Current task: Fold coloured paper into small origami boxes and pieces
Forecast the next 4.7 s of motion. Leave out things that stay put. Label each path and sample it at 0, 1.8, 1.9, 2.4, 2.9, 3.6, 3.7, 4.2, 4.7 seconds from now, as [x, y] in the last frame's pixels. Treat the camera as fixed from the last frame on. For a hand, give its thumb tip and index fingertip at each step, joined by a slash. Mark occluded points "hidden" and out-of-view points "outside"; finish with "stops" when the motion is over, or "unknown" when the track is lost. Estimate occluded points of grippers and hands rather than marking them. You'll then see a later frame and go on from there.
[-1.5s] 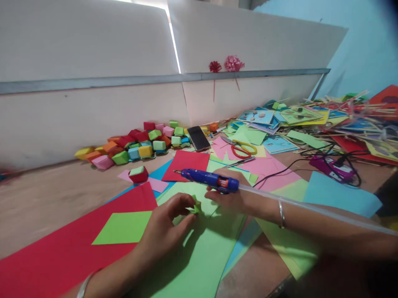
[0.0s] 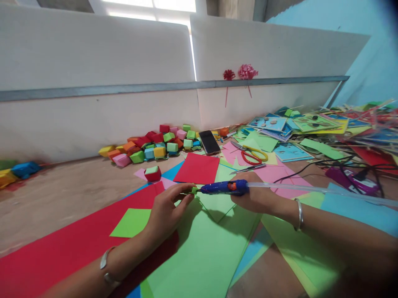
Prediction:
blue hot glue gun: [226, 188] [294, 157] [296, 158] [295, 161] stops
small folded green paper strip: [194, 190] [191, 185] [192, 185] [107, 138] [129, 147] [174, 177] [174, 178] [179, 177] [180, 179]
red and green origami box: [152, 174] [152, 174] [152, 174] [152, 174] [156, 171] [188, 183] [187, 183] [188, 185] [188, 186]
left hand: [192, 194]/[195, 189] [192, 190]/[189, 187] [195, 191]/[192, 186] [116, 140]/[109, 136] [130, 153]/[133, 144] [167, 182]/[173, 184] [168, 184]/[173, 185] [171, 186]/[178, 189] [173, 188]/[179, 189]
right hand: [238, 194]/[240, 196] [306, 159]/[301, 153] [306, 160]/[294, 153] [158, 176]/[166, 172] [154, 184]/[153, 167] [181, 194]/[186, 178] [180, 195]/[186, 179] [179, 199]/[185, 183] [179, 199]/[184, 184]

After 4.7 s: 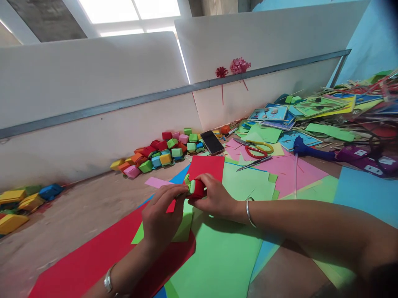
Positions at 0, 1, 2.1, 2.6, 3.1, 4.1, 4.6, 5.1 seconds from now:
small folded green paper strip: [187, 182] [192, 179] [189, 193] [189, 193] [188, 193] [188, 192] [188, 196] [188, 198]
left hand: [182, 192]/[188, 192] [189, 198]/[198, 194] [190, 200]/[192, 184] [190, 201]/[190, 185] [190, 198]/[187, 189] [189, 194]/[187, 189] [188, 194]/[185, 192] [187, 196]/[186, 194]
right hand: [189, 202]/[193, 186] [192, 200]/[193, 185] [194, 203]/[192, 189] [194, 204]/[192, 190] [190, 206]/[191, 192] [190, 206]/[185, 188] [187, 209]/[185, 191] [186, 211]/[185, 192]

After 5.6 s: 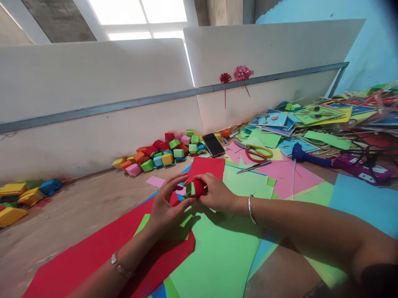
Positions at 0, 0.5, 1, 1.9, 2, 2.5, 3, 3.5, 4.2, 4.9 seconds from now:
red and green origami box: [197, 188] [188, 184] [178, 191] [167, 189] [166, 181] [165, 185] [165, 181] [169, 180] [175, 182] [126, 154]
left hand: [193, 196]/[188, 178] [184, 185]/[181, 185] [181, 184]/[185, 186] [175, 182]/[180, 183] [174, 181]/[180, 181] [176, 182]/[180, 179] [179, 183]/[178, 182] [180, 180]/[182, 180] [175, 177]/[184, 178] [212, 207]/[213, 206]
right hand: [198, 197]/[192, 182] [201, 191]/[191, 178] [198, 187]/[189, 186] [184, 187]/[169, 180] [183, 186]/[168, 179] [181, 188]/[177, 180] [181, 182]/[178, 181] [182, 182]/[179, 181] [190, 186]/[181, 171] [133, 156]/[133, 151]

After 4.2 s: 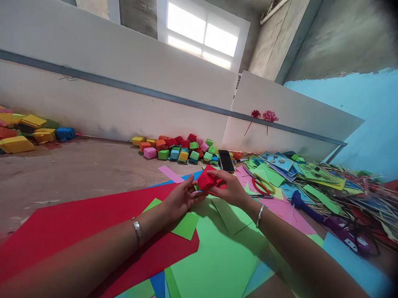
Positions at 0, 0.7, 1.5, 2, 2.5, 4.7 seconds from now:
red and green origami box: [206, 181] [164, 138] [127, 150] [131, 152] [130, 152] [151, 155]
left hand: [194, 176]/[202, 181] [219, 217]/[219, 216] unknown
right hand: [208, 190]/[205, 173] [166, 143]/[166, 138] [132, 153]/[138, 148] [136, 153]/[142, 149] [138, 149]/[141, 145] [298, 217]/[302, 225]

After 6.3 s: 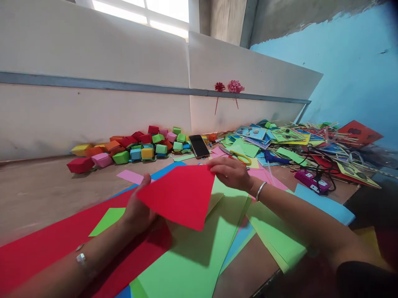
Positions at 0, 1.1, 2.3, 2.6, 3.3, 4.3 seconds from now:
small red paper sheet: [180, 195] [186, 205] [209, 215] [212, 194] [206, 204] [212, 207]
left hand: [152, 171]/[176, 184] [186, 195]/[190, 200] [200, 215]/[199, 224] [195, 205]/[192, 218] [190, 211]/[186, 215] [200, 206]/[207, 198]
right hand: [216, 172]/[210, 174] [205, 191]/[212, 198] [208, 188]/[207, 193] [216, 173]/[216, 177] [208, 184]/[208, 186] [206, 187]/[208, 188]

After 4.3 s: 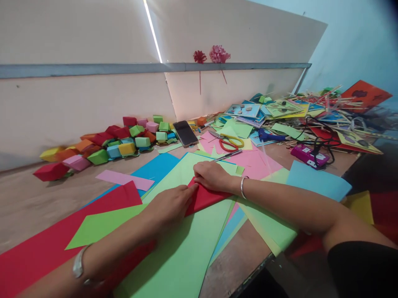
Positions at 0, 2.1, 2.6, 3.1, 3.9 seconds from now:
small red paper sheet: [203, 196] [205, 193] [207, 192] [213, 191] [212, 187]
left hand: [186, 198]/[197, 188] [189, 212]/[199, 213] [192, 209]/[207, 207] [208, 204]/[217, 206] [233, 206]/[237, 194]

